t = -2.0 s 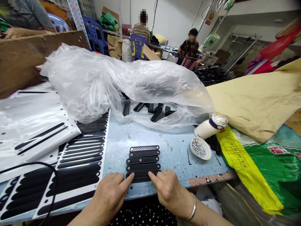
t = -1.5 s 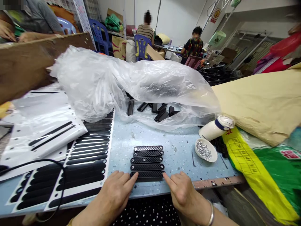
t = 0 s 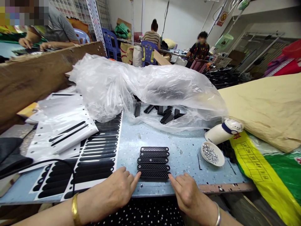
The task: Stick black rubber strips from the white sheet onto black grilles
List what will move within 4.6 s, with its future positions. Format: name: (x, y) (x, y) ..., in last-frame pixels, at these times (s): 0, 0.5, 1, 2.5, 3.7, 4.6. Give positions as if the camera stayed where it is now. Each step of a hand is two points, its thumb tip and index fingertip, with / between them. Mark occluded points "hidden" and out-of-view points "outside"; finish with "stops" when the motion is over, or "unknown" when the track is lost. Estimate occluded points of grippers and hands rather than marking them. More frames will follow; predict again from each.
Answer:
left hand: (125, 188)/(143, 175) (137, 174)/(140, 181) (139, 176)/(140, 178) (142, 172)/(138, 175) (148, 167)/(146, 148) (75, 211)/(75, 195)
right hand: (181, 189)/(167, 178) (173, 183)/(167, 178) (173, 182)/(167, 178) (174, 182)/(168, 178) (214, 157)/(210, 156) (115, 216)/(109, 212)

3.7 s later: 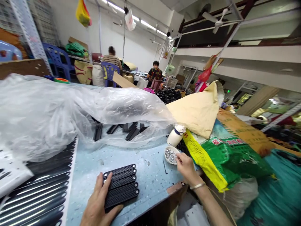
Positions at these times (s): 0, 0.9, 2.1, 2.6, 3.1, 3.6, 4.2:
white backing sheet: (9, 173) (9, 173) outside outside outside outside outside
left hand: (118, 197)/(113, 174) outside outside outside outside outside outside
right hand: (175, 159)/(173, 159) outside outside outside outside outside outside

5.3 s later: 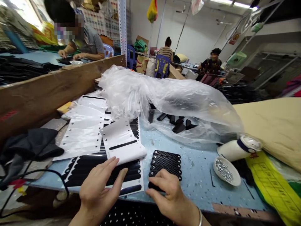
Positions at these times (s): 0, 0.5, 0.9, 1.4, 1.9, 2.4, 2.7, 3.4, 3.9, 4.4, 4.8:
black rubber strip: (155, 186) (163, 192) (162, 188) (190, 178) (180, 182) (165, 178) (164, 178) (162, 178) stops
black plastic grille: (166, 178) (166, 178) (166, 178) (166, 178) (164, 180) (164, 182) (163, 182) (161, 184) stops
left hand: (123, 170)/(122, 162) (153, 188)/(150, 199) (150, 182)/(147, 191) (128, 167)/(125, 160) (152, 177)/(154, 173) (151, 180)/(154, 175) (151, 180)/(154, 176) (151, 179)/(154, 175) (152, 178)/(157, 176) stops
right hand: (148, 188)/(146, 183) (153, 195)/(152, 197) (168, 194)/(163, 188) (192, 181)/(186, 177) (186, 185)/(180, 181) (175, 182)/(169, 178) (173, 181)/(167, 179) (171, 181)/(165, 181) (170, 181)/(165, 179) (170, 181)/(166, 176) (169, 182)/(165, 176)

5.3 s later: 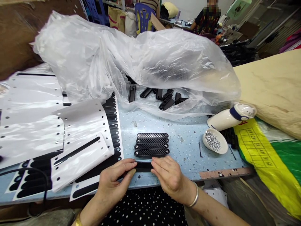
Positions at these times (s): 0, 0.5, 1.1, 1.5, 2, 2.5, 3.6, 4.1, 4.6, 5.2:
black rubber strip: (143, 166) (149, 164) (154, 163) (153, 163) (155, 164) (156, 164) (155, 164) (155, 165) (154, 164) (151, 166)
black plastic grille: (143, 169) (149, 168) (155, 166) (154, 166) (156, 166) (157, 166) (155, 167) (155, 167) (154, 167) (151, 170)
left hand: (132, 169)/(138, 165) (134, 169)/(137, 164) (162, 167)/(170, 164) (163, 166)/(169, 163) (157, 167)/(169, 162) (158, 168)/(170, 163) (154, 170)/(169, 162) (158, 168)/(170, 162) (160, 167)/(167, 171) (144, 169)/(150, 165)
right hand: (155, 170)/(148, 163) (175, 172)/(174, 162) (188, 162)/(186, 162) (169, 169)/(168, 158) (171, 166)/(168, 160) (171, 167)/(168, 162) (170, 167)/(167, 163) (170, 167)/(168, 165) (168, 167)/(165, 167) (160, 169)/(157, 162)

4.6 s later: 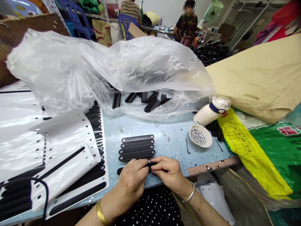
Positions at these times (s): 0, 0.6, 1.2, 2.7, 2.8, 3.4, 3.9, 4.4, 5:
white backing sheet: (65, 154) (65, 154) (65, 154) (58, 191) (73, 183) (52, 163) stops
black rubber strip: (60, 164) (60, 164) (60, 164) (57, 191) (74, 173) (126, 179) (139, 163) (147, 151) (143, 153)
black plastic grille: (139, 171) (136, 174) (137, 173) (135, 175) stops
left hand: (144, 171)/(152, 173) (128, 175)/(134, 170) (130, 173)/(138, 172) outside (10, 225)/(35, 218) (94, 193)/(97, 189) (114, 165)/(115, 164) (119, 157)/(121, 158) (117, 162)/(121, 155)
right hand: (153, 169)/(149, 169) (145, 173)/(142, 166) (145, 171)/(140, 169) (15, 218)/(19, 223) (28, 183)/(31, 190) (114, 191)/(113, 186) (153, 168)/(148, 166) (150, 153)/(148, 151) (150, 155)/(148, 153)

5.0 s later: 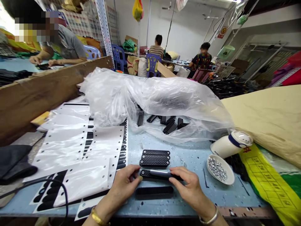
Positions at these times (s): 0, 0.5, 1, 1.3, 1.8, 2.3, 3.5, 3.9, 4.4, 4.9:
black rubber strip: (162, 174) (155, 175) (155, 175) (155, 175) (154, 175) (153, 174) (157, 173) (157, 173) (160, 174) (162, 172)
black plastic grille: (156, 175) (154, 177) (154, 179) (154, 178) (154, 179) (153, 179) (156, 178) (157, 177) (160, 178) (161, 177)
left hand: (140, 177)/(143, 171) (141, 176)/(144, 172) (141, 176)/(144, 173) (141, 177)/(144, 173) (141, 176)/(144, 173) (142, 177)/(146, 173) (142, 174)/(146, 174) (143, 175)/(146, 166) (158, 175)/(163, 172) (159, 172)/(164, 173)
right hand: (171, 177)/(169, 174) (163, 178)/(161, 175) (163, 177)/(160, 174) (164, 176)/(161, 173) (163, 177)/(161, 175) (162, 176)/(160, 175) (175, 179)/(173, 170) (171, 178)/(171, 169) (170, 179)/(169, 168) (168, 177)/(168, 170)

